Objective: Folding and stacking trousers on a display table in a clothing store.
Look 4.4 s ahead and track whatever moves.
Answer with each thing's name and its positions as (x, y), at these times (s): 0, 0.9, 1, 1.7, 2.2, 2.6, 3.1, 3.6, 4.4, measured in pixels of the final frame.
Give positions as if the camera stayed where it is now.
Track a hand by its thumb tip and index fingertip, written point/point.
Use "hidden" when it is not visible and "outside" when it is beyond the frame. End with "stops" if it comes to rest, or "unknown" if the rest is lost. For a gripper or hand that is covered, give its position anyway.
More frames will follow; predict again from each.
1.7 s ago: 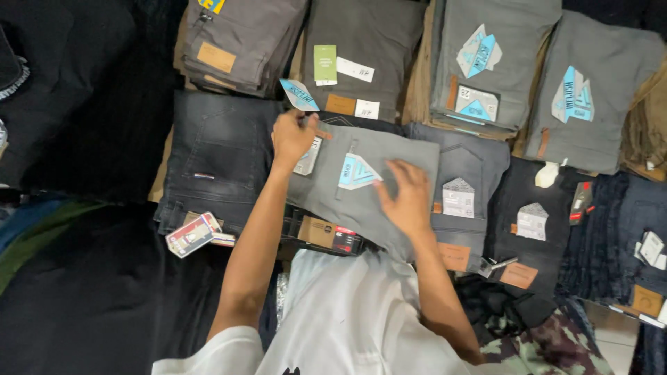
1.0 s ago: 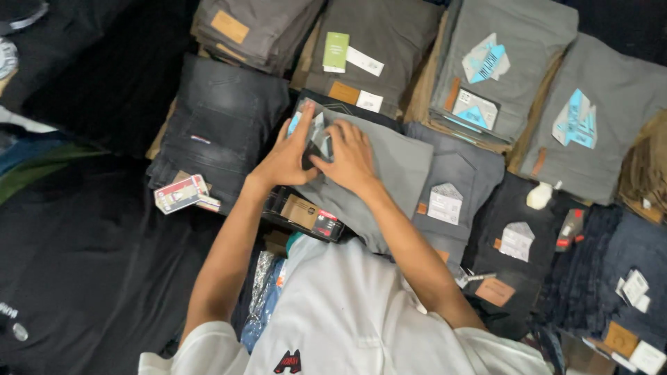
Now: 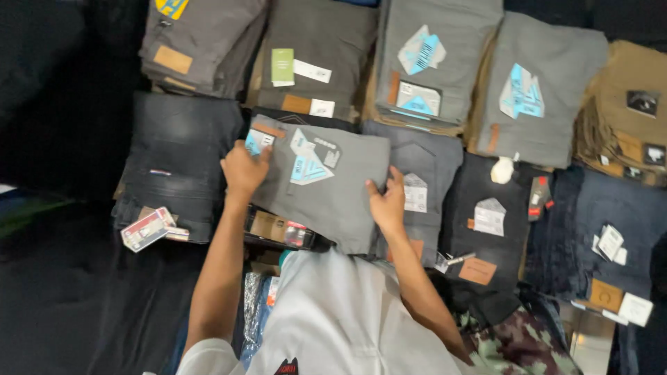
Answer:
light gray trousers, size 31 tag: (318, 182) (425, 182) (428, 178) (523, 188) (564, 80) (564, 76) (556, 83) (544, 84) (544, 84)
light gray trousers, size 28 tag: (432, 57) (432, 57) (432, 57) (432, 57) (432, 57) (432, 57) (432, 57) (441, 46) (417, 116)
left hand: (269, 151)/(249, 151) (425, 162)/(410, 139) (421, 164)/(408, 134) (482, 198)/(460, 161) (536, 113)/(511, 106) (531, 110)/(519, 98) (512, 110)/(493, 92) (475, 155)/(476, 151) (412, 152)/(385, 119)
right hand: (367, 183)/(391, 167) (469, 199)/(476, 192) (479, 210)/(484, 199) (539, 212)/(561, 203) (578, 89)/(601, 88) (584, 90)/(600, 93) (582, 99)/(590, 106) (445, 119)/(462, 81) (451, 157)/(451, 183)

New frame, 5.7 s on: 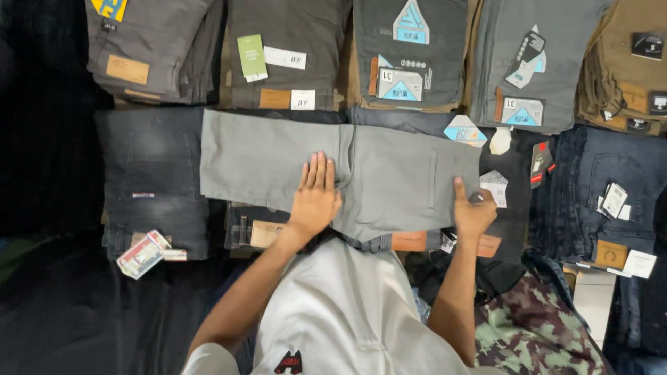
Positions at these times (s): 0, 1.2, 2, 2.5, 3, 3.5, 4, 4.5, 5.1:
light gray trousers, size 28 tag: (349, 175) (322, 166) (324, 169) (318, 172) (313, 175) (318, 175) (316, 177) (311, 182) (316, 171)
left hand: (336, 192)/(329, 160) (101, 161)/(102, 168) (115, 128)/(113, 133) (98, 139)/(92, 152) (101, 153)/(96, 168) (106, 158)/(110, 163) (104, 162)/(104, 165) (93, 167)/(87, 174) (310, 134)/(308, 128)
right hand: (455, 181)/(472, 192) (316, 144)/(325, 126) (333, 134)/(352, 133) (357, 130)/(376, 148) (414, 127)/(422, 151) (454, 125)/(462, 152) (476, 135)/(487, 156) (493, 137)/(504, 151) (491, 135)/(496, 149)

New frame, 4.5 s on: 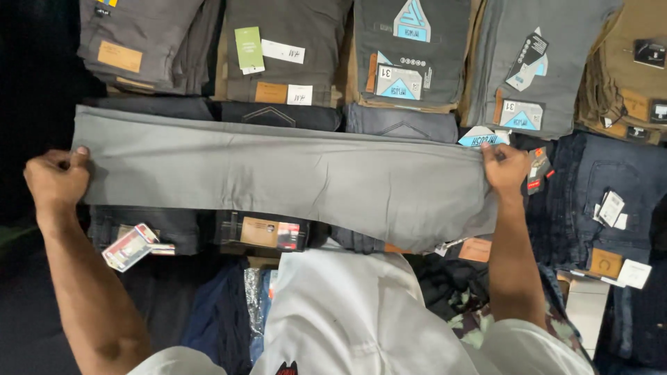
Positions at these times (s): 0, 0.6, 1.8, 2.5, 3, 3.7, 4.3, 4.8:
light gray trousers, size 28 tag: (302, 179) (310, 170) (291, 150) (283, 142) (282, 142) (288, 156) (360, 174) (385, 174)
left hand: (79, 153)/(72, 160) (302, 132)/(301, 126) (98, 98)/(65, 87) (94, 105)/(85, 100) (100, 125)/(103, 126) (76, 107)/(82, 119) (324, 213)/(333, 179) (292, 170)/(271, 134)
right hand: (484, 145)/(495, 159) (482, 143)/(487, 157) (237, 146)/(243, 110) (194, 109)/(196, 100) (175, 97)/(182, 99) (247, 149)/(251, 121) (368, 166)/(371, 161) (366, 171)/(371, 153)

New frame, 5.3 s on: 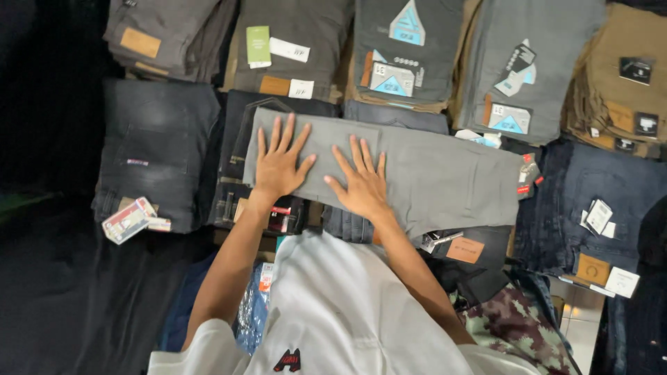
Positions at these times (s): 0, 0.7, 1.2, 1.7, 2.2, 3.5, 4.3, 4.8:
light gray trousers, size 28 tag: (388, 172) (379, 172) (371, 171) (297, 154) (290, 157) (314, 151) (321, 154) (325, 168)
left hand: (315, 157)/(307, 125) (260, 141)/(247, 138) (242, 147)/(243, 120) (229, 126)/(247, 125) (250, 138)/(249, 122) (249, 138)/(242, 108) (272, 135)/(241, 110) (270, 139)/(264, 127)
right hand: (328, 179)/(335, 149) (484, 210)/(509, 230) (501, 210)/(508, 207) (260, 161)/(256, 157) (217, 185)/(212, 170) (265, 159)/(274, 122) (348, 159)/(360, 132) (374, 169)/(382, 160)

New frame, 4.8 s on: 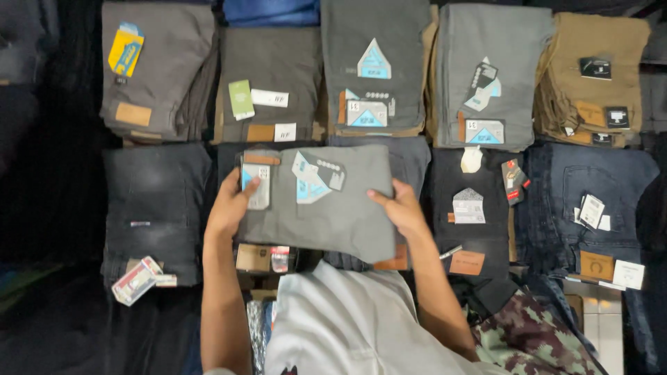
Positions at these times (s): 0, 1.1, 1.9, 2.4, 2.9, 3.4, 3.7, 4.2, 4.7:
light gray trousers, size 28 tag: (318, 200) (477, 220) (534, 68) (523, 66) (518, 71) (527, 67) (526, 62) (530, 66) (506, 80)
dark gray trousers: (375, 65) (375, 65) (375, 65) (375, 65) (375, 65) (375, 65) (375, 65) (375, 65) (388, 54)
left hand: (262, 182)/(255, 171) (412, 285)/(409, 229) (380, 241)/(382, 228) (398, 226)/(402, 215) (395, 224)/(398, 215) (391, 226)/(395, 217) (391, 224)/(395, 216) (386, 224)/(390, 216) (367, 229)/(369, 216)
right hand: (365, 193)/(371, 183) (468, 239)/(490, 221) (565, 76)/(576, 78) (540, 88)/(549, 87) (546, 84)/(556, 71) (560, 84)/(567, 76) (550, 75)/(558, 66) (499, 95)/(513, 73) (374, 123)/(371, 99)

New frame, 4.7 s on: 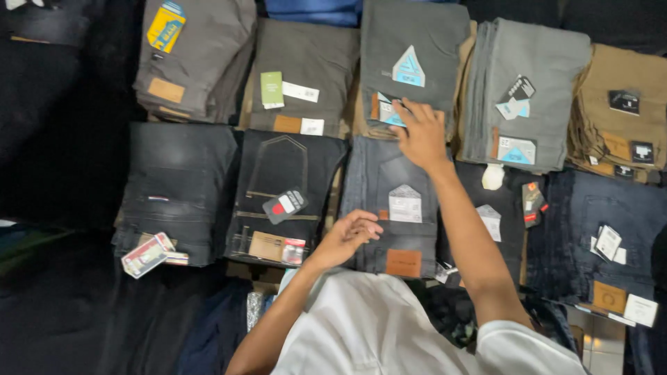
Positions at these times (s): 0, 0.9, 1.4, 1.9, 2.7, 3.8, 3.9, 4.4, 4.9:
dark gray trousers: (412, 68) (400, 65) (300, 138) (283, 155) (310, 174) (351, 196) (357, 194) (343, 194) (337, 191)
left hand: (372, 231)/(376, 219) (335, 218)/(343, 209) (287, 180)/(302, 160) (250, 169)/(263, 166) (308, 211)/(288, 173) (99, 172)/(105, 169) (156, 190)/(146, 190) (174, 192)/(187, 188) (171, 182)/(184, 184)
right hand: (393, 128)/(393, 104) (386, 107)/(389, 91) (266, 175)/(273, 153) (283, 186)/(281, 189) (438, 218)/(461, 233) (549, 239)/(550, 230) (531, 239)/(534, 236) (503, 215)/(514, 225) (510, 197)/(525, 205)

